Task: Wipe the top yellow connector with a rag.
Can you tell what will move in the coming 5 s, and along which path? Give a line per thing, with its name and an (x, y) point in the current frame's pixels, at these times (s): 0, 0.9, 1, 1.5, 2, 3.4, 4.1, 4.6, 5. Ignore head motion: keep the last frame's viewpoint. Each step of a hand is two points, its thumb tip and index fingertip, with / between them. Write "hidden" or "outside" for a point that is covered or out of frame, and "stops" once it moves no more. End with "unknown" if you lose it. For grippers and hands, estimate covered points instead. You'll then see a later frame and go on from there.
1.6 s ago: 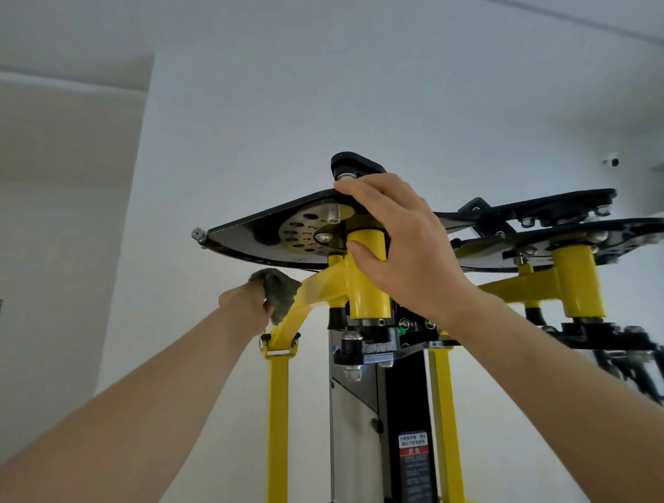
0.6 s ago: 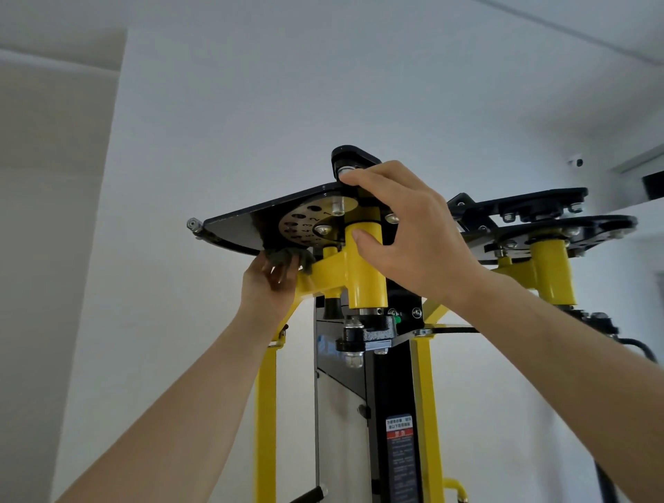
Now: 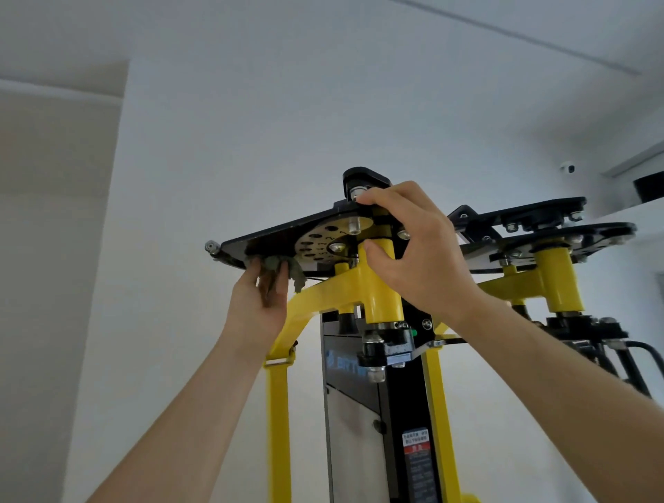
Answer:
gray-green rag: (280, 270) (254, 240) (265, 236) (377, 216) (417, 207) (436, 227) (386, 296) (388, 275) (378, 274)
left hand: (272, 264)/(277, 258) (280, 217)/(281, 221) (291, 214)/(294, 218) (411, 193)/(409, 193) (421, 205)/(407, 183) (407, 209)/(409, 219) (423, 208)/(409, 214) (414, 207)/(405, 215) (410, 208)/(404, 214)
right hand: (368, 240)/(362, 196) (370, 235)/(360, 196) (370, 235)/(361, 197) (416, 225)/(413, 178) (428, 209)/(419, 191) (437, 236)/(452, 237) (392, 268)/(386, 268) (422, 260)/(396, 254) (420, 260)/(377, 261)

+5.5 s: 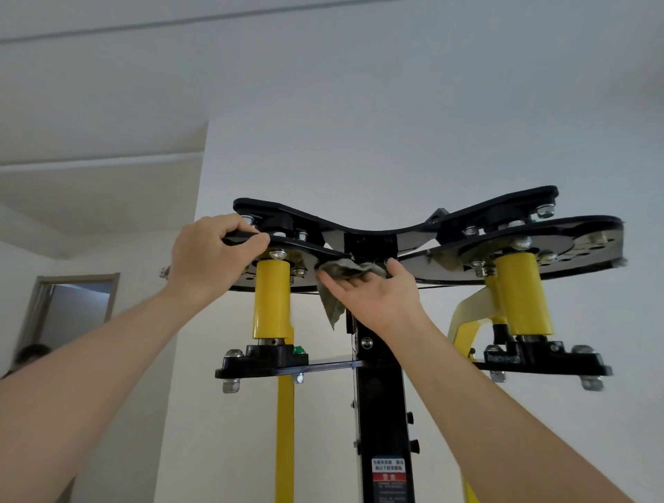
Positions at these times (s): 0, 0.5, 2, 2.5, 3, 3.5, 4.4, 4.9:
gray-green rag: (340, 282) (381, 246) (413, 238) (455, 244) (536, 224) (494, 248) (451, 220) (485, 186)
left hand: (264, 232)/(265, 239) (266, 230)/(265, 238) (356, 272)/(340, 262) (362, 269)/(345, 259) (364, 269)/(347, 254) (371, 267)/(346, 258) (410, 227)/(389, 215) (467, 181)/(460, 181)
right hand: (385, 256)/(347, 263) (380, 237)/(369, 240) (426, 234)/(415, 229) (464, 241)/(459, 238) (556, 222)/(548, 219) (517, 235)/(492, 238) (454, 199)/(442, 195) (526, 159)/(521, 152)

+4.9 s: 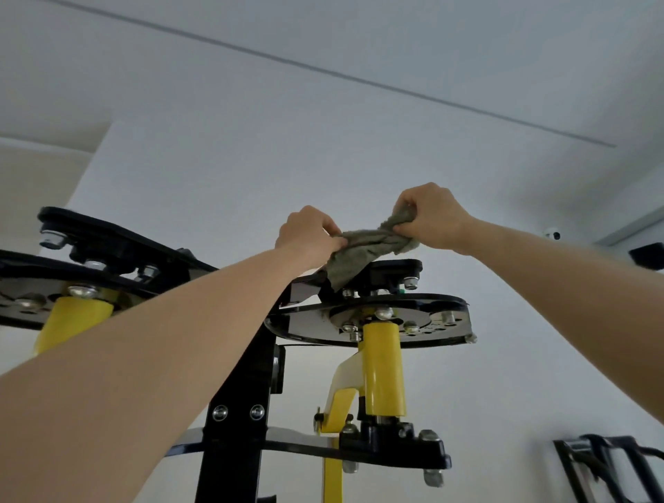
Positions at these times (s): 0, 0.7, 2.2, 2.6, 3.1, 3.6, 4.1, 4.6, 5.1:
gray-green rag: (363, 249) (330, 270) (128, 237) (215, 269) (291, 280) (373, 279) (317, 307) (372, 401) (386, 356)
left hand: (347, 240)/(341, 240) (318, 274)/(327, 270) (128, 241)/(123, 222) (190, 263)/(201, 247) (274, 284)/(278, 277) (340, 284)/(354, 281) (288, 296)/(307, 296) (344, 399)/(362, 396) (354, 356)/(367, 340)
right hand: (399, 230)/(396, 223) (363, 260)/(347, 257) (161, 257)/(169, 237) (237, 286)/(235, 267) (311, 282)/(311, 269) (404, 277)/(396, 270) (341, 312)/(333, 303) (409, 382)/(399, 387) (420, 363)/(409, 362)

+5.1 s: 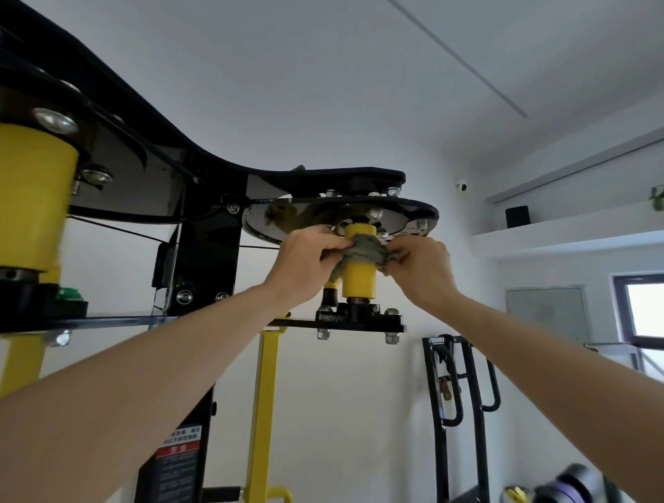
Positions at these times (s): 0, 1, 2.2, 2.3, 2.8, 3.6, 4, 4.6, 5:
gray-green rag: (364, 253) (239, 311) (126, 366) (126, 358) (114, 345) (266, 335) (194, 331) (177, 342) (175, 342)
left hand: (338, 251)/(351, 238) (203, 306)/(207, 315) (153, 340)/(156, 325) (149, 344)/(166, 314) (98, 308)/(88, 311) (85, 307)/(61, 316) (82, 310)/(64, 311) (85, 309)/(63, 315) (85, 314)/(61, 318)
right hand: (390, 261)/(380, 260) (274, 303)/(250, 302) (144, 340)/(123, 342) (143, 357)/(126, 354) (124, 331)/(109, 324) (288, 327)/(270, 337) (208, 328)/(197, 327) (180, 331)/(169, 326) (189, 334)/(177, 330)

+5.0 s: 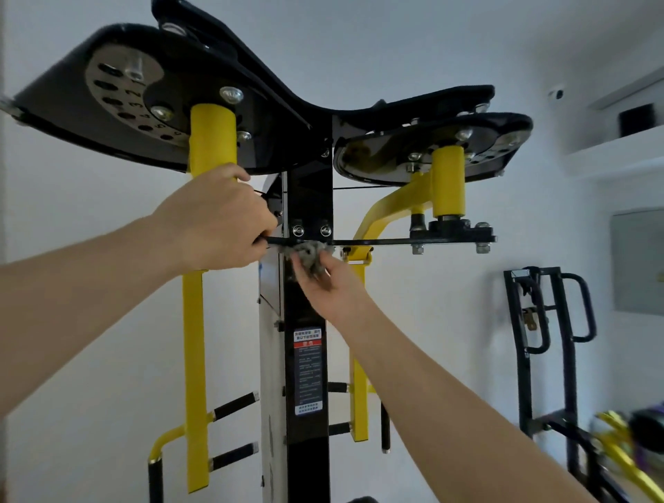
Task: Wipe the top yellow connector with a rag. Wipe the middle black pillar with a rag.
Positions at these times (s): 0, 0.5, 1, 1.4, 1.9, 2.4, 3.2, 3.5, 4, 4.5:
gray-green rag: (309, 257) (391, 256) (458, 257) (520, 241) (472, 191) (468, 193) (389, 349) (323, 360) (305, 295) (305, 314)
left hand: (263, 233)/(247, 237) (293, 253)/(279, 247) (330, 249)/(313, 245) (444, 244)/(433, 232) (457, 208)/(437, 213) (470, 190)/(469, 177) (373, 331)/(375, 334) (299, 350)/(310, 348) (290, 287)/(282, 281) (301, 312)/(290, 305)
right hand: (318, 251)/(309, 248) (383, 245)/(378, 249) (465, 253)/(462, 250) (526, 240)/(535, 235) (470, 184)/(482, 178) (469, 192)/(462, 188) (402, 335)/(403, 334) (363, 343)/(356, 340) (324, 283)/(334, 266) (318, 308)/(320, 297)

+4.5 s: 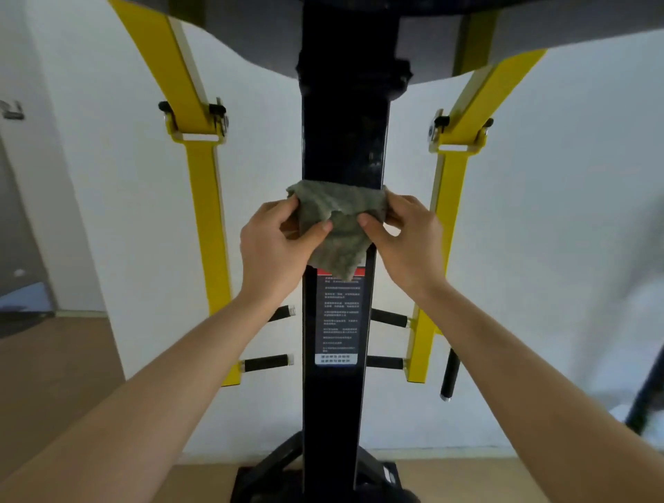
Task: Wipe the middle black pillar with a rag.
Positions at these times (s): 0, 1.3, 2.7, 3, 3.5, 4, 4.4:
gray-green rag: (338, 224) (333, 452) (343, 233) (346, 187) (425, 124) (638, 79) outside
left hand: (329, 219)/(314, 204) (316, 437)/(310, 436) (320, 210)/(303, 201) (314, 156)/(300, 163) (391, 78)/(388, 75) (581, 45)/(575, 46) outside
right hand: (364, 215)/(372, 197) (358, 442)/(362, 446) (383, 212)/(373, 209) (382, 160)/(375, 151) (458, 125)/(440, 124) outside outside

